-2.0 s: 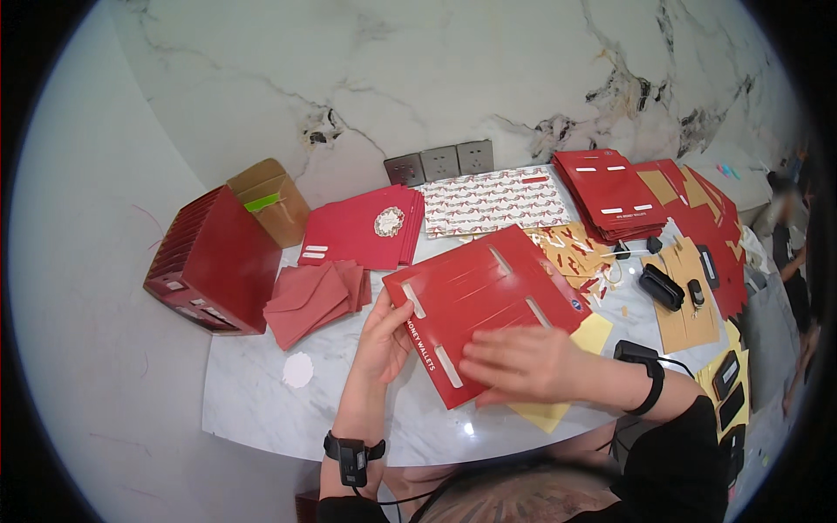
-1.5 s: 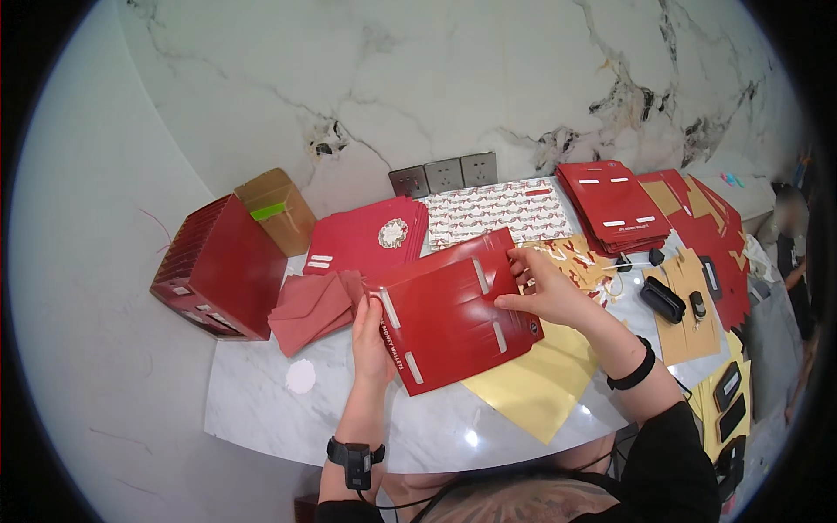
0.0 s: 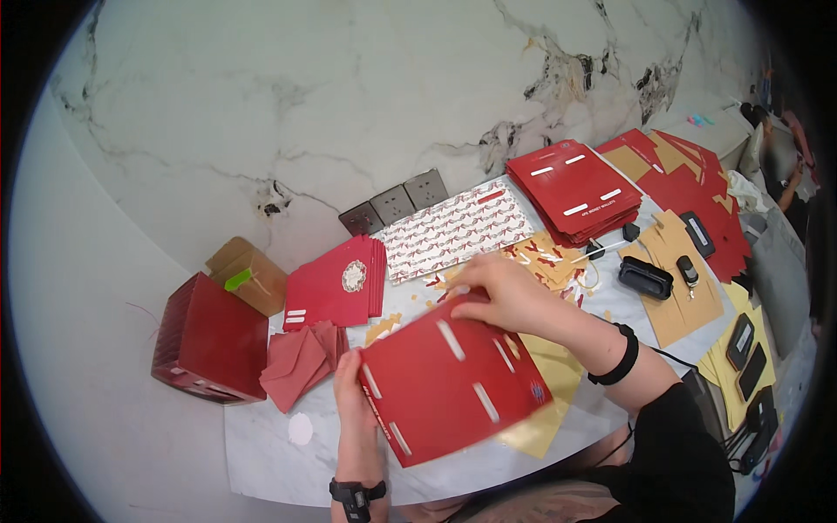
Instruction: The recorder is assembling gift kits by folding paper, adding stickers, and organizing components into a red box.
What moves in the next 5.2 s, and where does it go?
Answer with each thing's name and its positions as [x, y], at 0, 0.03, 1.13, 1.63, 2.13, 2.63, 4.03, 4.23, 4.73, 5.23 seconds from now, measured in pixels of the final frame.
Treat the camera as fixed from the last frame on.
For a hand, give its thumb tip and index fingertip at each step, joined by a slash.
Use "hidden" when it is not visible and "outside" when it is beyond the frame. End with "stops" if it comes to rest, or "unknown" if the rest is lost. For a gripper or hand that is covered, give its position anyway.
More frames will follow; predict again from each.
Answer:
red die-cut packaging card: [451, 377] [445, 370] [435, 362] [442, 365] [452, 369] [452, 370] [457, 384] [462, 387] [467, 394] [466, 395]
left hand: [354, 351]/[362, 350] [348, 351]/[357, 350] [339, 351]/[345, 348] [444, 382]/[411, 334] [463, 388]/[431, 342] [466, 390]/[436, 345] [435, 391]/[430, 384] [435, 397]/[433, 395] [444, 405]/[437, 401] [442, 411]/[443, 400]
right hand: [461, 319]/[461, 303] [459, 305]/[460, 283] [443, 345]/[436, 339] [450, 348]/[440, 334] [457, 348]/[456, 320] [465, 378]/[439, 341] [448, 386]/[445, 372] [452, 392]/[452, 382] [461, 392]/[459, 394] [464, 384]/[456, 390]

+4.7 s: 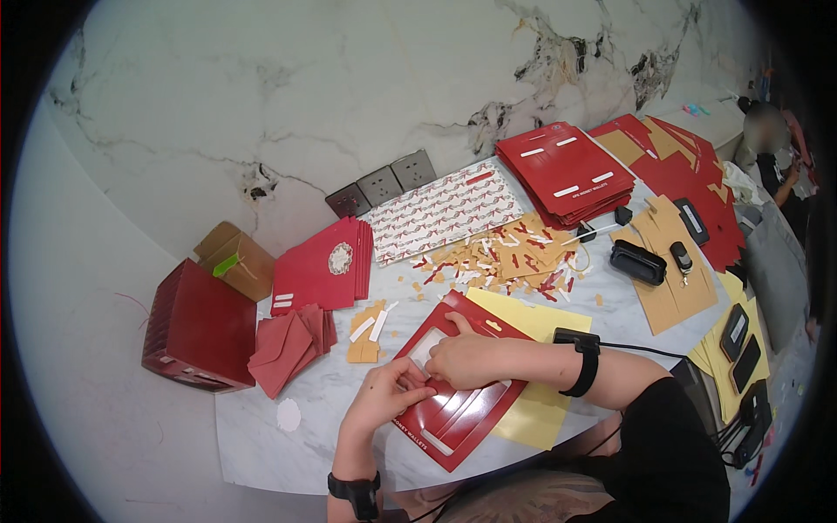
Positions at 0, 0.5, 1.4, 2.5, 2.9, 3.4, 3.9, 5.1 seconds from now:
red die-cut packaging card: [454, 379] [453, 381] [456, 374] [432, 327] [426, 334] [422, 346] [433, 358] [435, 361]
left hand: [431, 391]/[423, 386] [428, 397]/[429, 386] [431, 389]/[424, 379] [344, 340]/[342, 320] [359, 349]/[362, 327] [395, 354]/[393, 333] [408, 363]/[400, 339] [407, 360]/[391, 334]
right hand: [448, 377]/[446, 380] [451, 370]/[443, 376] [479, 289]/[488, 255] [459, 280]/[446, 270] [451, 284]/[438, 276] [439, 348]/[413, 311] [441, 370]/[424, 335] [453, 365]/[442, 338]

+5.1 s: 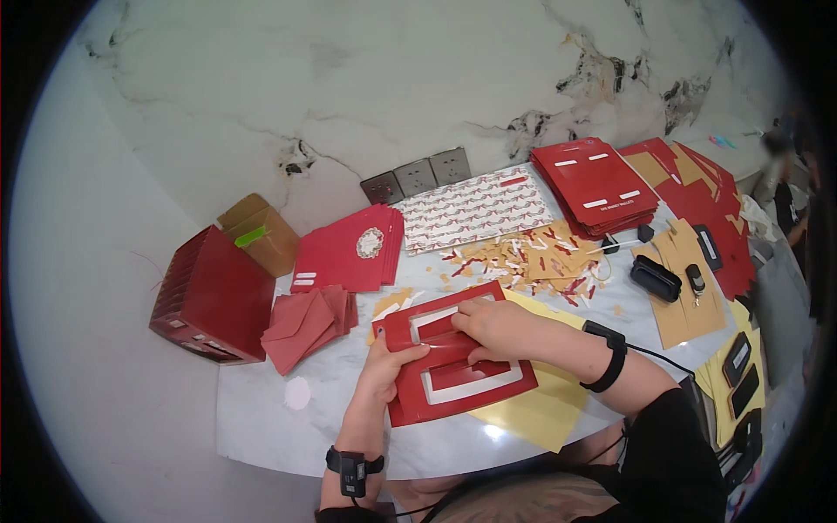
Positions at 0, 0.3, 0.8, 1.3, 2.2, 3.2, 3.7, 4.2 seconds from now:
red die-cut packaging card: [455, 353] [455, 355] [454, 359] [456, 361] [441, 384] [438, 406] [446, 403] [445, 404]
left hand: [428, 348]/[413, 322] [408, 337]/[381, 319] [448, 375]/[447, 339] [460, 376]/[451, 343] [438, 398]/[434, 373] [427, 420]/[425, 392] [443, 418]/[437, 392] [441, 414]/[445, 391]
right hand: [472, 358]/[465, 330] [473, 362]/[465, 333] [482, 366]/[464, 337] [485, 364]/[468, 337] [454, 376]/[451, 364] [448, 398]/[431, 383] [465, 390]/[446, 377] [477, 390]/[452, 378]

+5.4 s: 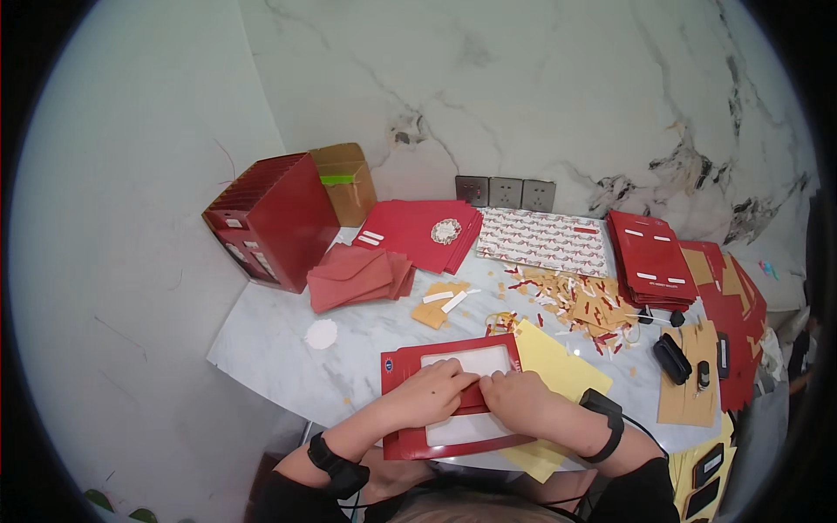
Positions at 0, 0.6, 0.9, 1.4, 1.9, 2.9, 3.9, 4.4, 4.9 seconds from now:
red die-cut packaging card: [458, 397] [469, 356] [482, 391] [470, 406] [472, 407] [469, 411] [474, 387] stops
small clear tape roll: [502, 324] [502, 324] [502, 324] [497, 328] [539, 303] hidden hidden [537, 294] [537, 294]
left hand: [461, 396]/[475, 373] [451, 375]/[446, 342] [451, 403]/[454, 379] [443, 418]/[455, 394] [449, 418]/[465, 392] [445, 423]/[466, 396] [457, 399]/[470, 372] [457, 392]/[463, 371] [448, 389]/[462, 366]
right hand: [497, 398]/[493, 385] [467, 371]/[491, 348] [476, 400]/[477, 365] [509, 326]/[509, 318] [544, 300]/[540, 288] [461, 316]/[453, 303] [475, 308]/[479, 297] [490, 385]/[480, 369] [491, 385]/[477, 373]

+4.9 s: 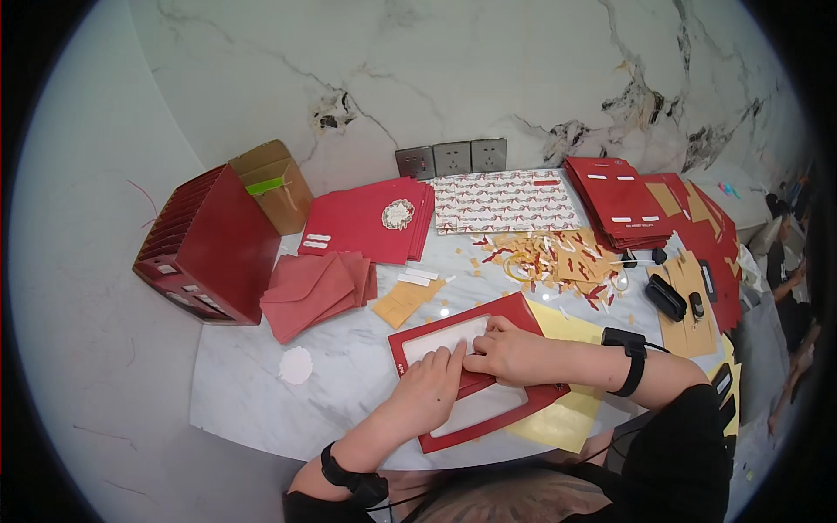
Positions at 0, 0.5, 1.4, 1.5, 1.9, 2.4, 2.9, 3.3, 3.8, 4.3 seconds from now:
bow-patterned folding card: [504, 200] [504, 200] [502, 201] [502, 201] [512, 200] [511, 145] [447, 321] [453, 339] [452, 333] [457, 330]
left hand: [448, 388]/[457, 360] [473, 390]/[467, 336] [471, 386]/[464, 335] unknown
right hand: [491, 370]/[473, 362] [489, 375]/[480, 365] [526, 240]/[523, 221] [528, 231]/[527, 213] [521, 233]/[517, 218] [571, 152]/[565, 146] [478, 269]/[470, 256] [492, 283]/[465, 260] [495, 277]/[468, 270] [527, 284]/[493, 286]

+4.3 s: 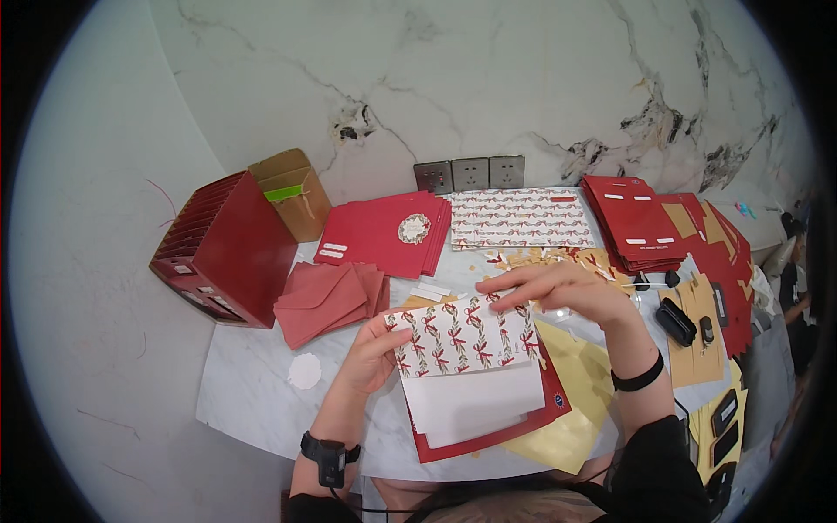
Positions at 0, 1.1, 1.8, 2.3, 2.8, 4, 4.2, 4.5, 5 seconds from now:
bow-patterned folding card: [464, 346] [452, 334] [481, 263] [483, 261] [487, 260] [480, 255] [455, 287] [446, 306] [420, 333]
red envelope: [319, 303] [319, 303] [322, 295] [310, 293] [312, 291] [291, 273] [350, 294] [398, 322] [409, 326]
left hand: [409, 334]/[422, 312] [368, 322]/[431, 302] [338, 313]/[303, 274] [328, 312]/[315, 299] [345, 316]/[333, 291] [294, 290]/[295, 294] [322, 302]/[321, 302] [388, 318]/[388, 301] [376, 327]/[369, 300]
right hand: [535, 306]/[500, 307] [473, 359]/[474, 345] [509, 273]/[504, 259] [515, 269]/[509, 256] [518, 269]/[513, 256] [516, 269]/[510, 257] [485, 305]/[481, 292] [467, 320]/[465, 302] [446, 349]/[440, 318]

